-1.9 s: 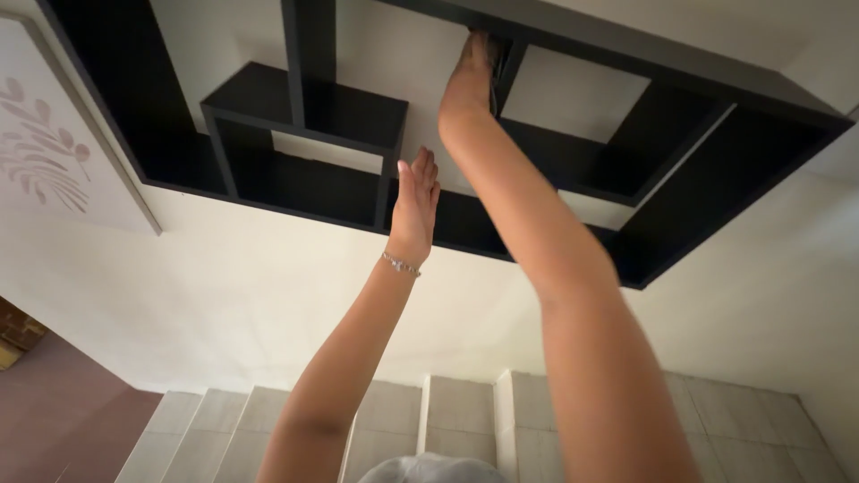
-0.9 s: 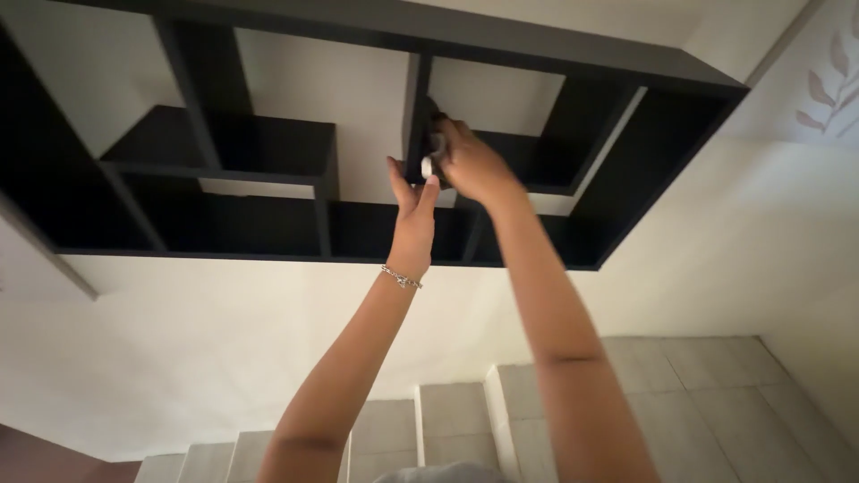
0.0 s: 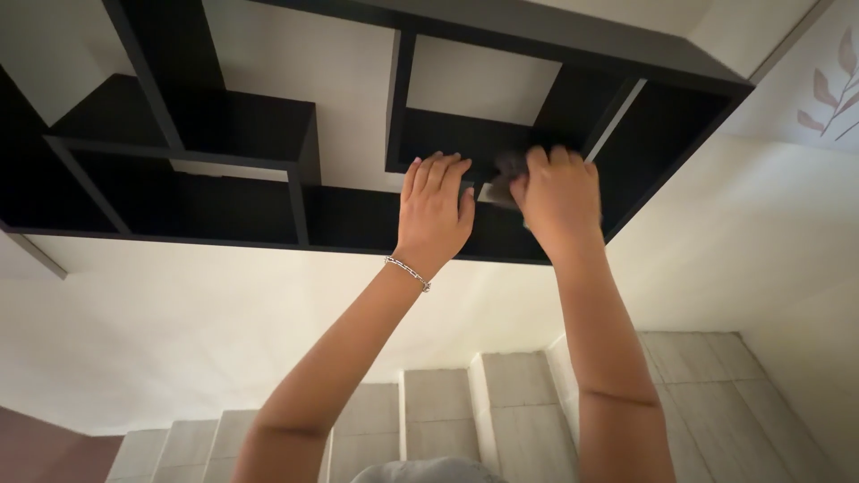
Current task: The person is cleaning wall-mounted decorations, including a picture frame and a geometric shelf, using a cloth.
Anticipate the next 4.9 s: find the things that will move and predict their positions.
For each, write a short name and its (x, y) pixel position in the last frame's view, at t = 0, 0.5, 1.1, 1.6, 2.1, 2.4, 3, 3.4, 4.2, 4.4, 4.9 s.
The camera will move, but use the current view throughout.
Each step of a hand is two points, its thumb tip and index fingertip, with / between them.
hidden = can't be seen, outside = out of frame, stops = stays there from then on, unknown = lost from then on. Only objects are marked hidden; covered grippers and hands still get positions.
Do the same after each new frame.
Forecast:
dark gray cleaning cloth: (510, 178) (568, 137) (522, 131) (497, 87) (454, 90) (531, 119) (630, 140) (554, 209) (501, 235) (502, 230) (473, 286)
left hand: (468, 192)/(466, 162) (477, 188)/(467, 164) (462, 188)/(459, 168) (421, 163)/(399, 122) (420, 177)/(395, 141) (440, 210)/(431, 169) (531, 194)/(527, 158) (526, 204)/(520, 184) (393, 215)/(378, 182) (408, 216)/(402, 193) (440, 236)/(435, 214)
right hand: (521, 175)/(532, 161) (527, 146)/(532, 134) (535, 139)/(527, 127) (540, 72)/(519, 45) (466, 121)/(451, 90) (516, 154)/(524, 145) (673, 120)/(662, 97) (578, 178)/(554, 161) (524, 213)/(511, 201) (521, 206)/(504, 204) (486, 265)/(489, 253)

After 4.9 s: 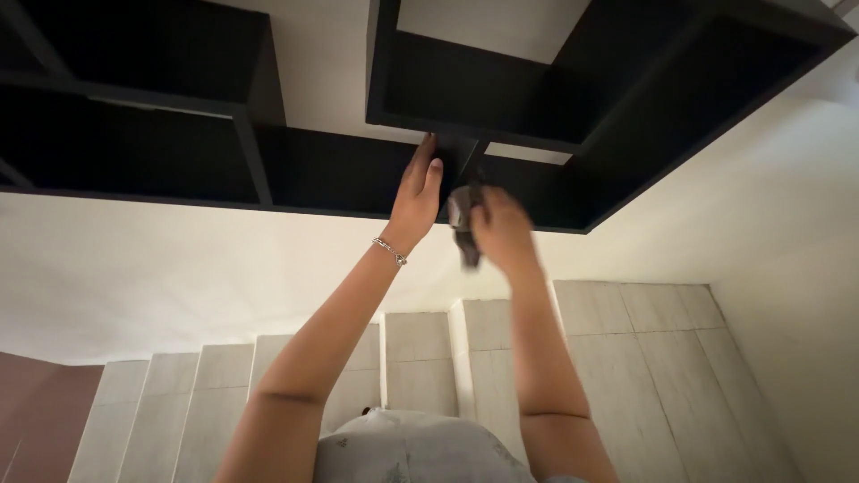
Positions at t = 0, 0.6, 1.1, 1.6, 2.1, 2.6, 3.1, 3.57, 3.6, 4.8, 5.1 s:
dark gray cleaning cloth: (466, 221) (497, 249) (459, 142) (486, 149) (461, 130) (445, 165) (350, 137) (415, 177) (411, 167) (537, 187) (482, 194)
left hand: (432, 163)/(428, 139) (405, 165)/(392, 136) (406, 163)/(389, 143) (405, 168)/(387, 149) (389, 185)/(384, 154) (334, 190)/(314, 160) (323, 177)/(316, 154) (330, 204)/(308, 167) (334, 205)/(312, 168) (438, 183)/(433, 156) (457, 200)/(434, 158)
right hand: (482, 199)/(485, 186) (493, 222)/(497, 204) (459, 146)/(464, 121) (472, 179)/(478, 149) (457, 149)/(464, 122) (432, 169)/(440, 160) (353, 138)/(352, 119) (412, 177)/(406, 164) (412, 177)/(409, 164) (537, 180)/(544, 177) (475, 187)/(480, 175)

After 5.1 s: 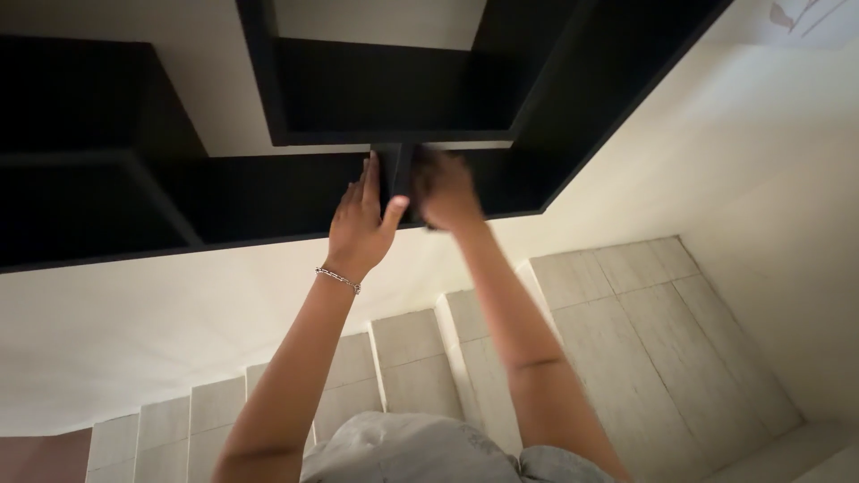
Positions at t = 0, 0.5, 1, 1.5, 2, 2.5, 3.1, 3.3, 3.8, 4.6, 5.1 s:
dark gray cleaning cloth: (427, 181) (430, 180) (472, 159) (642, 65) (557, 120) (501, 159) (592, 41) (620, 2) (602, 14) (556, 28) (587, 63)
left hand: (398, 193)/(369, 153) (419, 218)/(409, 189) (461, 201)/(448, 162) (461, 200)/(443, 175) (455, 193)/(440, 169) (456, 189)/(441, 168) (452, 184)/(441, 166) (451, 181)/(441, 164) (450, 185)/(441, 167) (446, 176)/(436, 160) (446, 175)/(437, 157)
right hand: (419, 175)/(422, 162) (435, 171)/(436, 158) (473, 151)/(484, 152) (578, 54)/(600, 21) (527, 122)/(535, 86) (492, 169)/(501, 159) (606, 45)/(592, 29) outside outside (578, 8)/(561, 3) (620, 51)/(629, 16)

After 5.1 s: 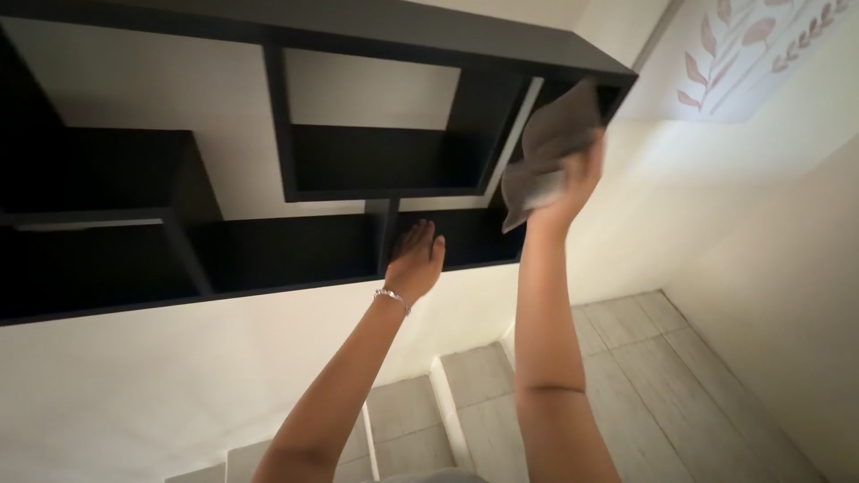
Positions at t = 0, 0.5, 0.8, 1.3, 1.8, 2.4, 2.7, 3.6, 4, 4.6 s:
dark gray cleaning cloth: (550, 150) (465, 104) (476, 284) (438, 267) (621, 127) (528, 270) (571, 201) (493, 283) (367, 291) (263, 301)
left hand: (440, 242)/(430, 225) (402, 268)/(404, 243) (361, 283)/(357, 255) (401, 296)/(382, 265) (466, 275)/(464, 244) (474, 274)/(456, 249) (469, 275)/(456, 254) (334, 346)/(340, 321) (255, 380)/(250, 351) (179, 444)/(166, 417)
right hand: (575, 141)/(578, 116) (447, 130)/(450, 107) (467, 243)/(471, 229) (405, 281)/(405, 263) (668, 120)/(652, 88) (536, 234)/(519, 225) (586, 160)/(557, 157) (512, 251)/(491, 232) (397, 250)/(378, 241) (272, 248)/(242, 243)

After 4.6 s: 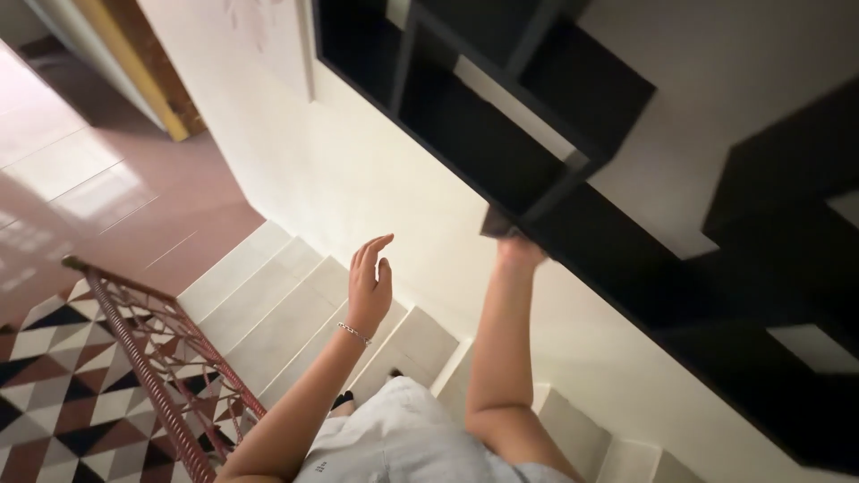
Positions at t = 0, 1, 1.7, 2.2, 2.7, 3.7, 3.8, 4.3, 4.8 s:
dark gray cleaning cloth: (505, 225) (386, 245) (442, 139) (455, 209) outside outside outside outside outside
left hand: (384, 266)/(392, 242) (354, 253)/(346, 226) (386, 248)/(381, 219) (411, 222)/(412, 195) (483, 28)/outside (490, 53)/outside (515, 82)/(512, 10) (653, 166)/(680, 87) (616, 158)/(619, 119)
right hand: (550, 194)/(533, 171) (406, 214)/(395, 210) (424, 137)/(429, 119) (451, 203)/(453, 195) outside outside outside outside outside

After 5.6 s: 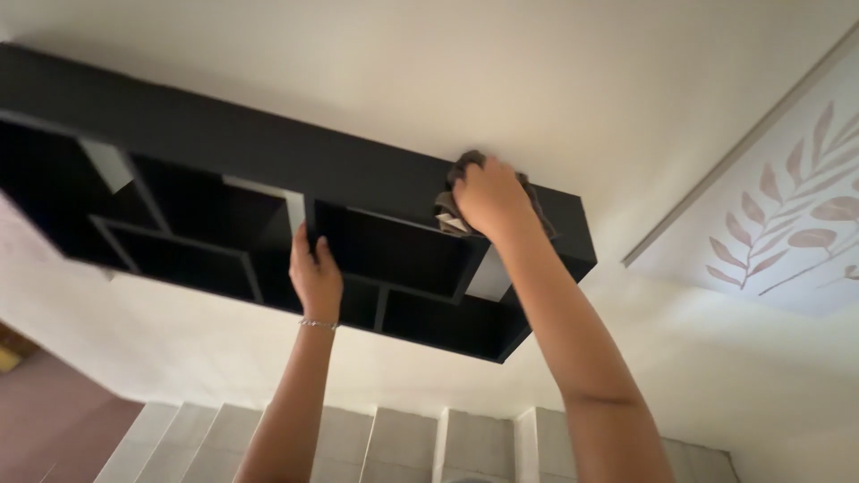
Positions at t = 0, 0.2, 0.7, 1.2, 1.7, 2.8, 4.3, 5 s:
dark gray cleaning cloth: (470, 195) (289, 158) (392, 164) (559, 215) (557, 216) (522, 376) (456, 222) (179, 171)
left hand: (321, 240)/(305, 223) (317, 241)/(299, 221) (350, 228)/(326, 194) (460, 238)/(458, 204) (444, 249)/(454, 215) (481, 350)/(461, 311) (330, 366)/(313, 343) (271, 360)/(248, 343)
right hand: (447, 185)/(455, 179) (266, 156)/(283, 135) (376, 166)/(384, 148) (556, 207)/(561, 195) (551, 210)/(551, 191) (551, 344)/(545, 327) (410, 223)/(436, 179) (128, 183)/(174, 142)

